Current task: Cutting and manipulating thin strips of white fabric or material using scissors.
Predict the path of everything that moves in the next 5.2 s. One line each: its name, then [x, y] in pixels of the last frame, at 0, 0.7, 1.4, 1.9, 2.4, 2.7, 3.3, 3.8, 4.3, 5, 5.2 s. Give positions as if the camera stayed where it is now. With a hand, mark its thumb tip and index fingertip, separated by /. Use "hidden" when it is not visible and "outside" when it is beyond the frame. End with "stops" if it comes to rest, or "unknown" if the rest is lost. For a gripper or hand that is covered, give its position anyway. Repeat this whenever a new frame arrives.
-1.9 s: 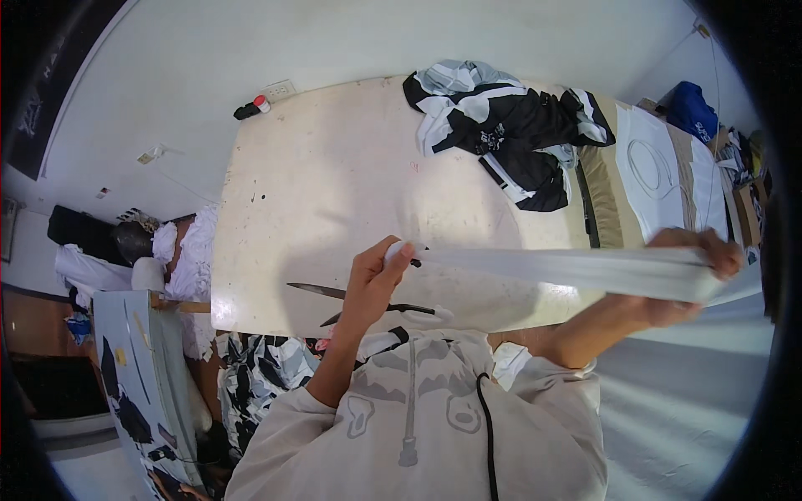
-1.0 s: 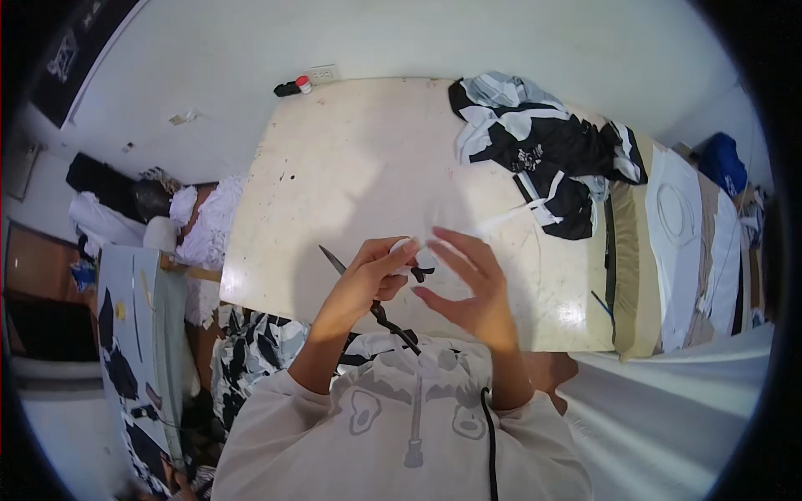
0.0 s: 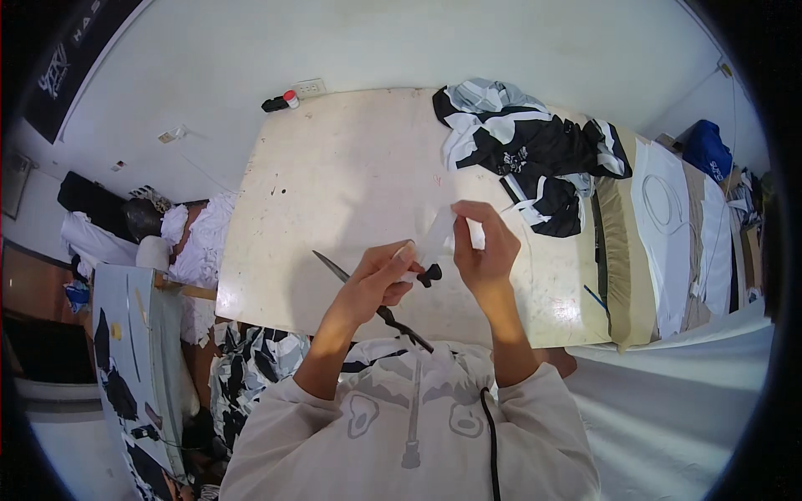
large black-handled scissors: [380, 308] [380, 298] [394, 288] [390, 285] [347, 304] [348, 304] [340, 308] [343, 306] [340, 305] [359, 277] [363, 296]
long white fabric strip: [441, 228] [489, 228] [482, 237] [492, 238] [489, 238] [474, 234] [476, 236] [474, 235] [429, 278] [479, 287] [525, 270]
left hand: [409, 246]/[415, 274] [385, 221]/[388, 253] [379, 228]/[383, 251] [374, 231]/[388, 245] [386, 237]/[395, 215] [403, 248]/[403, 220] [391, 244]/[407, 233] [398, 246]/[413, 231] [396, 246]/[410, 228] [356, 227]/[369, 210] [373, 242]/[390, 223]
right hand: [462, 217]/[460, 206] [436, 263]/[443, 246] [404, 254]/[402, 232] [400, 249]/[398, 236] [415, 245]/[415, 237] [422, 256]/[426, 248] [407, 269]/[412, 254] [437, 261]/[431, 255] [439, 262]/[426, 250] [583, 356]/[568, 349] [700, 288]/[678, 298]

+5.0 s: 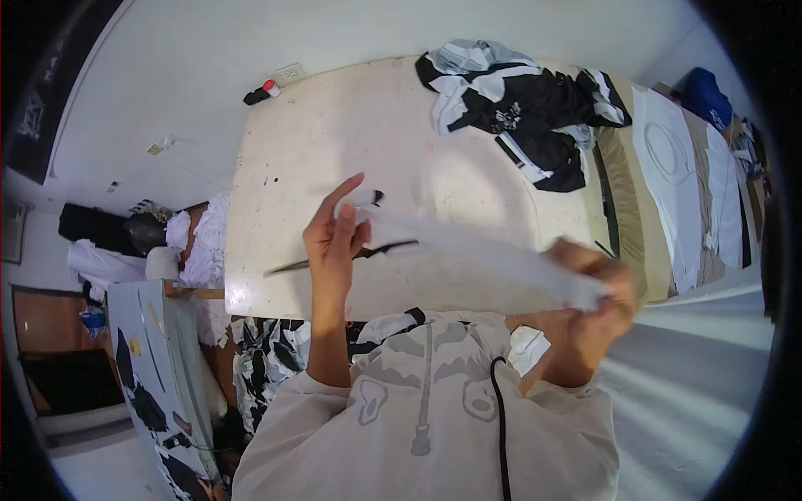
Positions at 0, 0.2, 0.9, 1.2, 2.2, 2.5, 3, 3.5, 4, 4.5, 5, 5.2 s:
large black-handled scissors: [356, 253] [362, 273] [353, 275] [358, 279] [398, 273] [404, 268] [395, 265] [337, 276] [332, 264] [376, 248] [360, 244] [363, 239]
long white fabric strip: [482, 250] [533, 228] [489, 177] [461, 199] [404, 217] [414, 221] [412, 219] [388, 213] [403, 222] [436, 228] [455, 225] [425, 234]
left hand: [346, 200]/[359, 181] [365, 214]/[383, 192] [351, 218]/[363, 235] [349, 194]/[349, 225] [404, 205]/[403, 212] [420, 216]/[415, 229] [398, 209]/[385, 215] [396, 213]/[379, 208] [381, 217]/[379, 194] [345, 206]/[358, 168] [333, 209]/[335, 167] [344, 213]/[342, 173]
right hand: [604, 322]/[587, 315] [722, 243]/[700, 253] [631, 118]/[619, 114] [511, 173]/[520, 171] [407, 253]/[386, 225] [424, 242]/[406, 229] [409, 233]/[397, 212] [403, 220]/[405, 195] [417, 233]/[421, 217] [509, 275]/[496, 261] [558, 274]/[556, 251] [500, 263]/[495, 251]

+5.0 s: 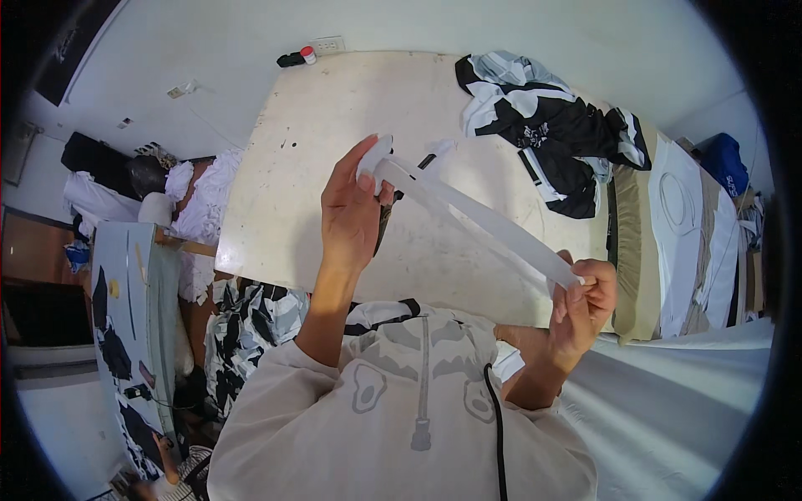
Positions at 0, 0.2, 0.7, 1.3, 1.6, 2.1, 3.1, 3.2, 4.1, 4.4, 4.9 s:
large black-handled scissors: [382, 219] [387, 215] [359, 212] [423, 209] [435, 213] [408, 231] [403, 221] [403, 221] [390, 239] [344, 230] [383, 267]
long white fabric strip: [482, 218] [447, 222] [476, 223] [438, 220] [443, 231] [441, 215] [441, 207] [442, 207] [448, 198] [453, 195] [440, 198]
left hand: [364, 178]/[373, 139] [375, 184]/[379, 146] [348, 187]/[348, 143] [426, 227]/[430, 186] [434, 227]/[442, 196] [417, 211]/[427, 198] [404, 193]/[413, 160] [402, 193]/[411, 159] [406, 178]/[419, 167] [420, 187]/[430, 174] [402, 171]/[427, 179]
right hand: [568, 283]/[569, 262] [512, 265]/[507, 253] [540, 264]/[533, 268] [454, 193]/[450, 168] [459, 197]/[453, 185] [449, 195]/[444, 182] [432, 209]/[446, 186] [431, 211]/[443, 189] [460, 206]/[460, 197] [466, 197]/[466, 195] [451, 189]/[456, 186]

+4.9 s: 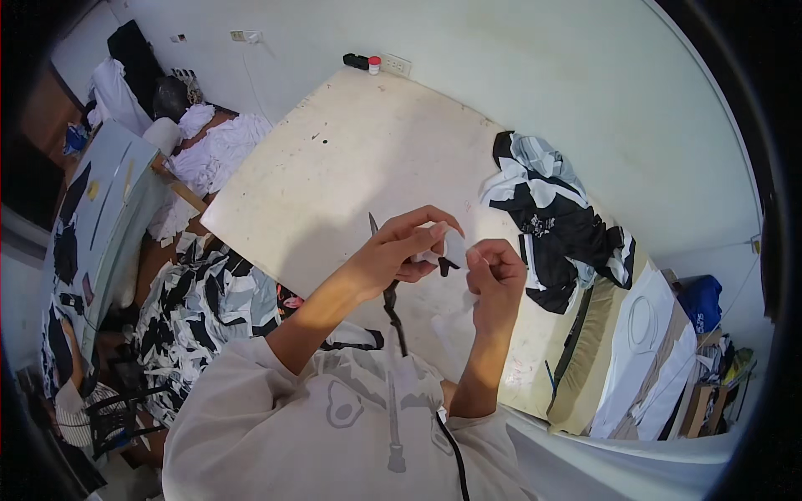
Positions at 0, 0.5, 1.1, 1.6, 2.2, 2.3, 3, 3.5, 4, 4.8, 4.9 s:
large black-handled scissors: [390, 296] [405, 288] [412, 288] [399, 303] [389, 305] [389, 304] [392, 304] [369, 280] [352, 278] [378, 286] [380, 292]
long white fabric strip: [459, 257] [449, 250] [457, 246] [450, 253] [437, 253] [440, 253] [443, 253] [476, 278] [500, 300] [457, 282] [462, 282]
left hand: [441, 223]/[456, 237] [435, 230]/[444, 256] [443, 236]/[451, 251] [450, 252]/[455, 262] [443, 250]/[444, 257] [447, 249]/[443, 247] [437, 235]/[443, 238] [402, 194]/[417, 205] [415, 207]/[426, 216] [436, 231]/[442, 242] [436, 234]/[442, 249]
right hand: [469, 252]/[474, 251] [447, 260]/[454, 259] [459, 276]/[453, 255] [465, 285]/[458, 265] [457, 280]/[444, 262] [460, 282]/[449, 263] [438, 277]/[440, 266] [560, 371]/[537, 328] [629, 365]/[623, 356] [468, 279]/[470, 281] [474, 277]/[475, 279]

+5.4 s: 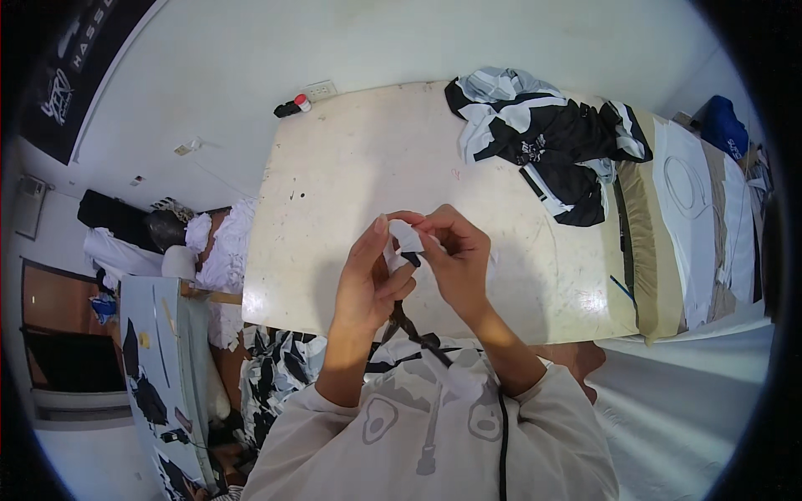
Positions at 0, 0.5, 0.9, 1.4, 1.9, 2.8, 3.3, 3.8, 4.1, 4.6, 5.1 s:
large black-handled scissors: [397, 313] [402, 304] [398, 303] [411, 303] [405, 308] [399, 285] [386, 295] [354, 299] [345, 298] [373, 307] [375, 307]
long white fabric strip: [406, 235] [423, 241] [436, 251] [421, 227] [428, 229] [413, 230] [405, 238] [423, 251] [484, 224] [403, 251] [424, 241]
left hand: [376, 218]/[413, 223] [368, 215]/[396, 233] [369, 214]/[387, 227] [422, 225]/[417, 233] [422, 227]/[405, 234] [412, 245]/[399, 216] [396, 246]/[396, 226] [350, 227]/[354, 223] [327, 221]/[332, 220] [364, 222]/[371, 223] [372, 221]/[372, 214]
right hand: [416, 234]/[417, 231] [413, 250]/[424, 233] [436, 239]/[436, 220] [451, 258]/[436, 238] [450, 256]/[433, 242] [443, 248]/[424, 240] [425, 250]/[417, 250] [482, 277]/[460, 266] [707, 225]/[689, 243] [455, 258]/[444, 205] [449, 253]/[445, 254]

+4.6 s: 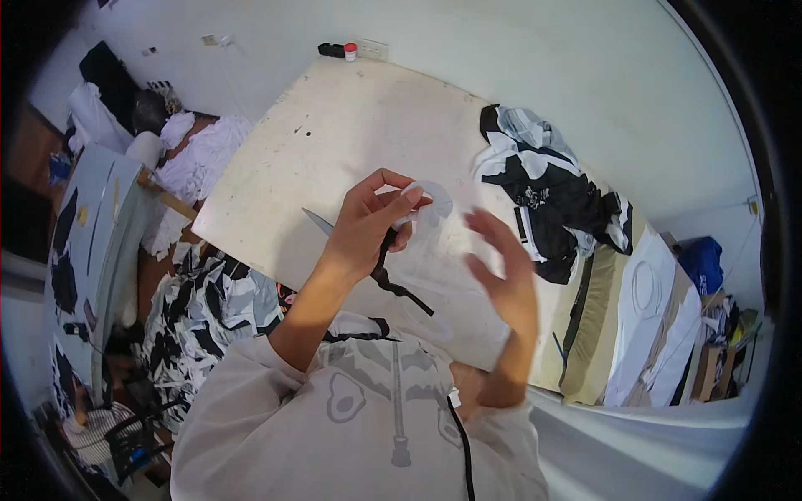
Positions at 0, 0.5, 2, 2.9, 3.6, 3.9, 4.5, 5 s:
large black-handled scissors: [378, 272] [386, 272] [395, 306] [383, 278] [402, 283] [404, 287] [372, 269] [393, 280]
long white fabric strip: [432, 232] [457, 232] [468, 245] [441, 208] [442, 208] [439, 208] [501, 238] [439, 252]
left hand: [413, 188]/[413, 193] [428, 191]/[425, 185] [446, 218]/[471, 222] [444, 206]/[440, 181] [437, 205]/[448, 197] [433, 207]/[444, 195] [373, 168]/[388, 164] [414, 183]/[426, 179]
right hand: [465, 260]/[479, 211] [467, 253]/[462, 252] [474, 220]/[466, 216] [450, 223]/[450, 203] [446, 234]/[450, 223] [441, 229]/[444, 221] [627, 298]/[627, 288] [455, 252]/[458, 224]

